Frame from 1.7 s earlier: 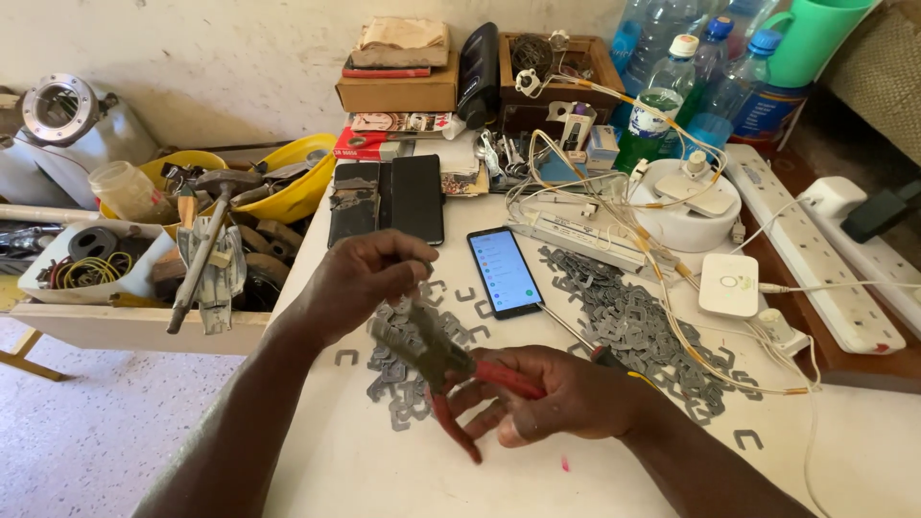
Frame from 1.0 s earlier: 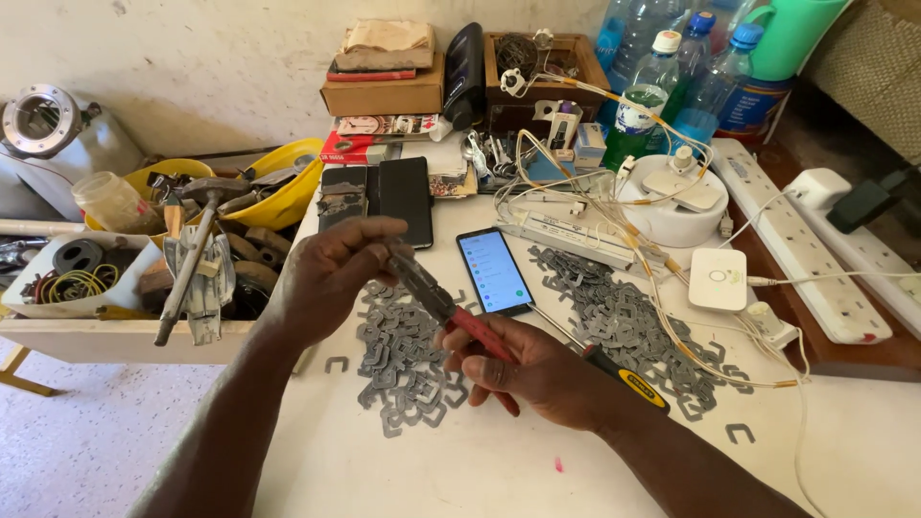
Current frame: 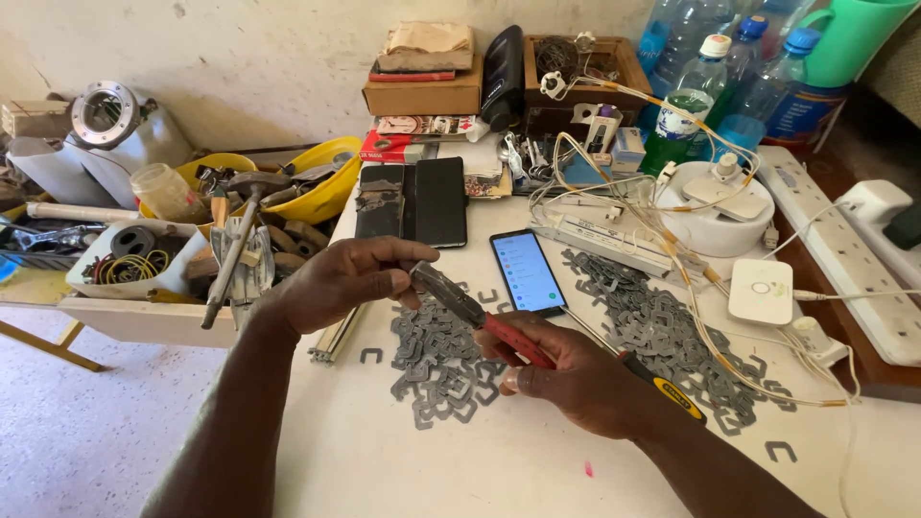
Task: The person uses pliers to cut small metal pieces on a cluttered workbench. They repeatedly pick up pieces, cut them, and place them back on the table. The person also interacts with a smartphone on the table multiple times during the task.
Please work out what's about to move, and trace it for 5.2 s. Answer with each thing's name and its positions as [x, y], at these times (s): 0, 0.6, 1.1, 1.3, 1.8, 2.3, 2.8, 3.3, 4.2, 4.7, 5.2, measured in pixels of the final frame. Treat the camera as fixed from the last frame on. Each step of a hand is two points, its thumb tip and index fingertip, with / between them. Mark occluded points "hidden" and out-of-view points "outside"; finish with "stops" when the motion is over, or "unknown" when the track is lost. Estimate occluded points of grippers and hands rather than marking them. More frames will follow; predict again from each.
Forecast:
red-handled pliers: [485, 321] [484, 323] [486, 332] [485, 329] [488, 326] [489, 326] [477, 392] [485, 406] stops
small grey C-shaped metal piece: [417, 269] [421, 270] [430, 270] [436, 261] [435, 262] [423, 251] [453, 281] [504, 321] hidden hidden hidden
left hand: [404, 279]/[435, 257] [411, 285]/[444, 268] [423, 287]/[454, 270] [427, 279]/[468, 255] [429, 281]/[463, 259] [417, 271]/[449, 244] [450, 297]/[469, 273] [490, 337]/[508, 311] [475, 313]/[484, 292] [475, 340]/[475, 328] [476, 348]/[480, 339]
right hand: [507, 375]/[482, 329] [500, 369]/[482, 359] [484, 363]/[478, 379] [487, 354]/[467, 360] [490, 362]/[473, 363] [496, 358]/[483, 360] [497, 453]/[491, 375] [507, 345]/[514, 319] [640, 289]/[623, 286] [594, 299]/[577, 291] [575, 306]/[560, 287]

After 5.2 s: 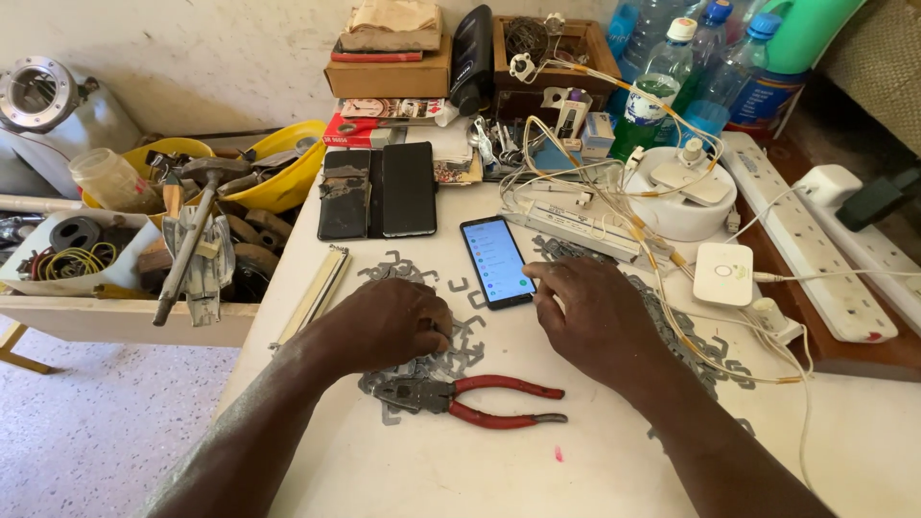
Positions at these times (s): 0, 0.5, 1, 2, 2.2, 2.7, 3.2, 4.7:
small grey C-shaped metal piece: hidden hidden hidden hidden hidden [435, 280] [429, 265] [421, 258]
left hand: [446, 339]/[450, 330] [466, 350]/[458, 343] [441, 332]/[444, 325] [420, 331]/[437, 322] [411, 328]/[427, 315] [428, 278]/[441, 279] [426, 273]/[436, 263] [425, 268]/[437, 257]
right hand: [546, 294]/[531, 276] [518, 327]/[505, 321] [514, 259]/[479, 208] [527, 248]/[486, 207] [525, 249]/[481, 213] [522, 245]/[480, 198] [542, 279]/[508, 230] [525, 296]/[486, 253]

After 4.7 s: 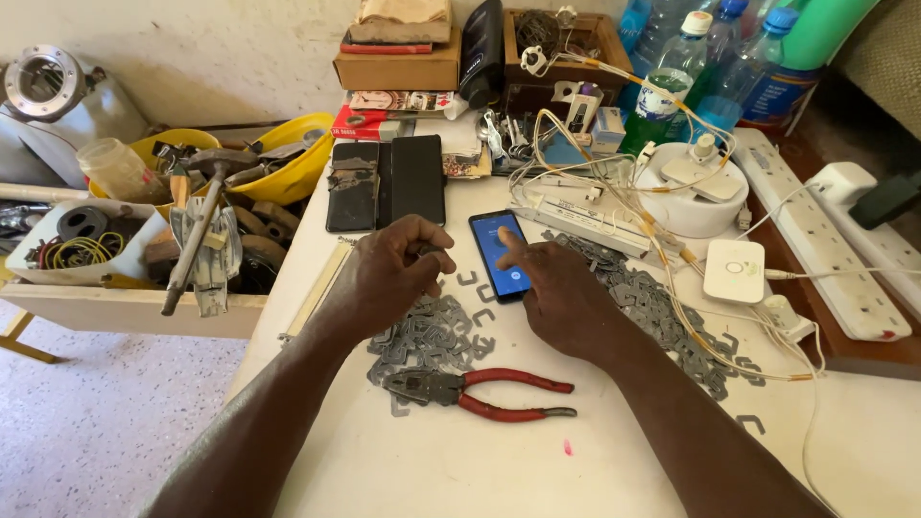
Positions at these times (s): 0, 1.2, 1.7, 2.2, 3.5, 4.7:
red-handled pliers: [465, 390] [463, 372] [473, 307] [486, 294] [475, 316] [477, 314]
small grey C-shaped metal piece: [432, 250] [438, 234] [417, 216] [433, 227] [411, 252] [410, 251]
left hand: [436, 260]/[448, 249] [426, 240]/[441, 228] [412, 225]/[405, 229] [421, 235]/[420, 234] [415, 280]/[428, 258] [409, 281]/[426, 244]
right hand: [535, 290]/[496, 246] [509, 408]/[483, 364] [490, 358]/[488, 362] [506, 324]/[479, 301] [484, 351]/[473, 372] [484, 353]/[473, 364]

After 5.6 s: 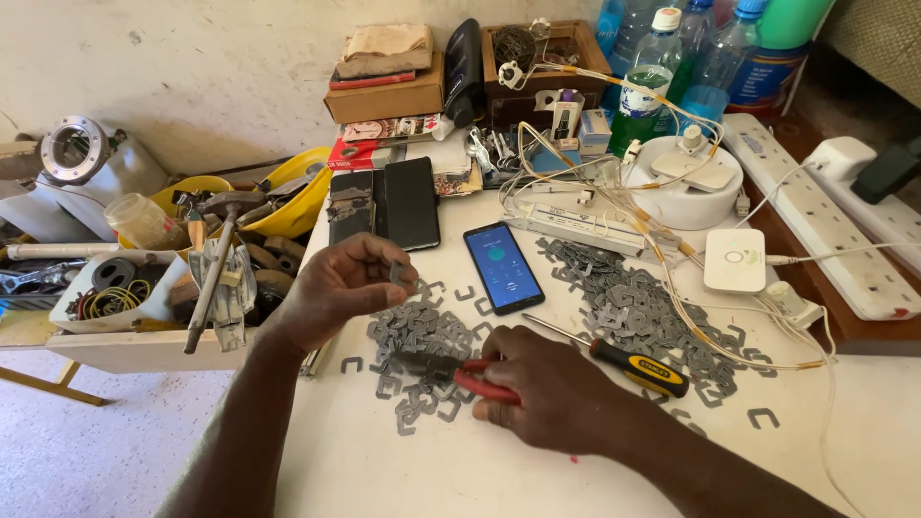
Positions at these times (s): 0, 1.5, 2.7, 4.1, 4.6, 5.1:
small grey C-shaped metal piece: [401, 276] [479, 316] hidden hidden hidden hidden
left hand: [401, 297]/[401, 268] [458, 321]/[483, 293] [436, 303]/[445, 298] [456, 336]/[466, 331] [455, 329]/[469, 314] [460, 332]/[470, 319]
right hand: [474, 415]/[499, 403] [497, 330]/[495, 321] [609, 284]/[612, 278] [479, 339]/[481, 339] [491, 328]/[482, 330] [489, 339]/[489, 325]

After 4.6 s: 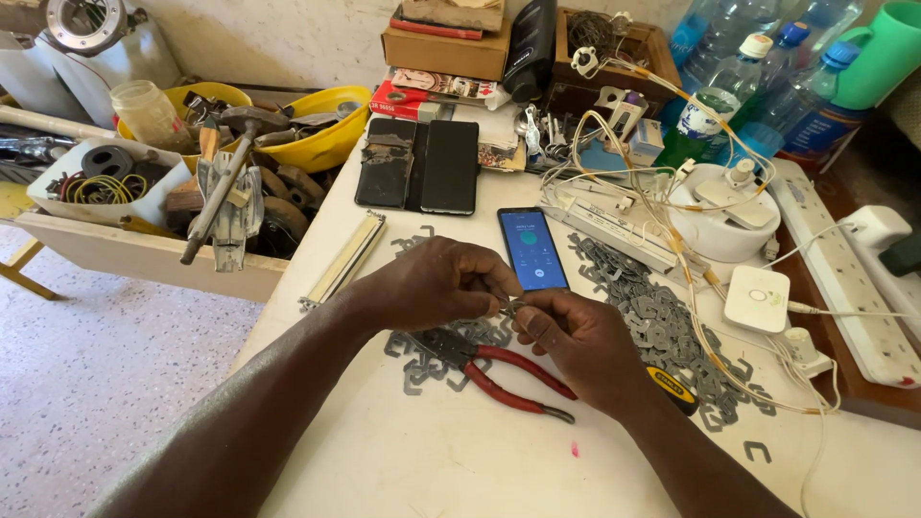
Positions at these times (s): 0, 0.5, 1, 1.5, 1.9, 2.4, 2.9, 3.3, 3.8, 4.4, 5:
small grey C-shaped metal piece: [511, 307] [516, 304] [520, 309] [526, 302] [532, 295] [530, 293] [536, 295] [530, 293] [521, 296] [534, 285] [532, 288]
left hand: [495, 307]/[510, 295] [500, 311]/[510, 300] [504, 320]/[510, 309] [509, 301]/[514, 297] [503, 298]/[512, 298] [507, 295]/[519, 282] [509, 298]/[536, 269] [513, 293]/[532, 279] [508, 286]/[515, 286] [520, 290]/[529, 277] [519, 292]/[518, 281]
right hand: [526, 314]/[513, 314] [518, 324]/[518, 311] [519, 322]/[520, 307] [523, 313]/[524, 304] [536, 304]/[536, 293] [541, 301]/[541, 288] [543, 303]/[541, 288] [534, 306]/[527, 296] [525, 313]/[518, 293] [547, 293]/[528, 280] [546, 297]/[525, 281]

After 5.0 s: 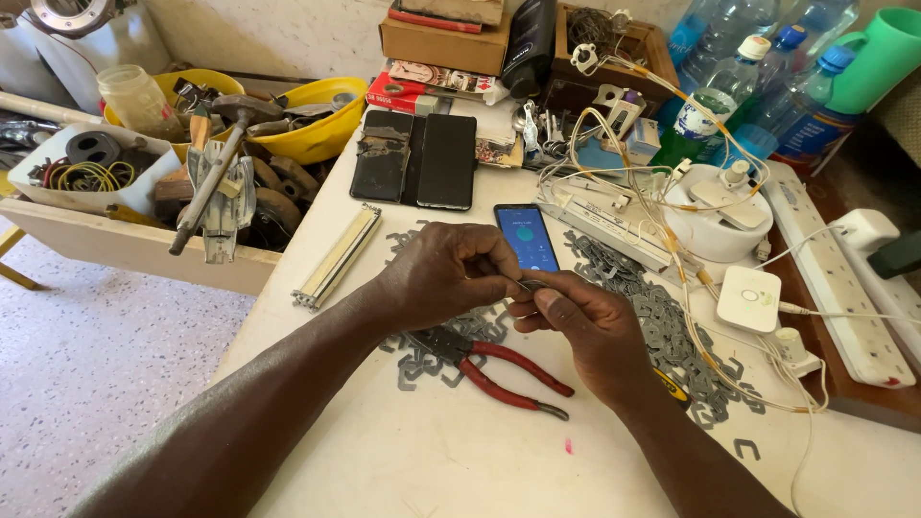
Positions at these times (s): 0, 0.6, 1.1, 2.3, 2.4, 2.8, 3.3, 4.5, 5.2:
left hand: [516, 289]/[516, 277] [517, 285]/[518, 277] [508, 281]/[514, 278] [465, 236]/[470, 229] [465, 244]/[467, 237] [451, 271]/[457, 273] [490, 323]/[487, 319] [492, 293]/[485, 297] [475, 266]/[478, 276]
right hand: [542, 294]/[522, 278] [553, 282]/[535, 268] [541, 295]/[523, 279] [658, 299]/[659, 308] [624, 290]/[619, 294] [525, 347]/[532, 346] [528, 323]/[520, 317] [537, 336]/[529, 334] [478, 403]/[481, 345]

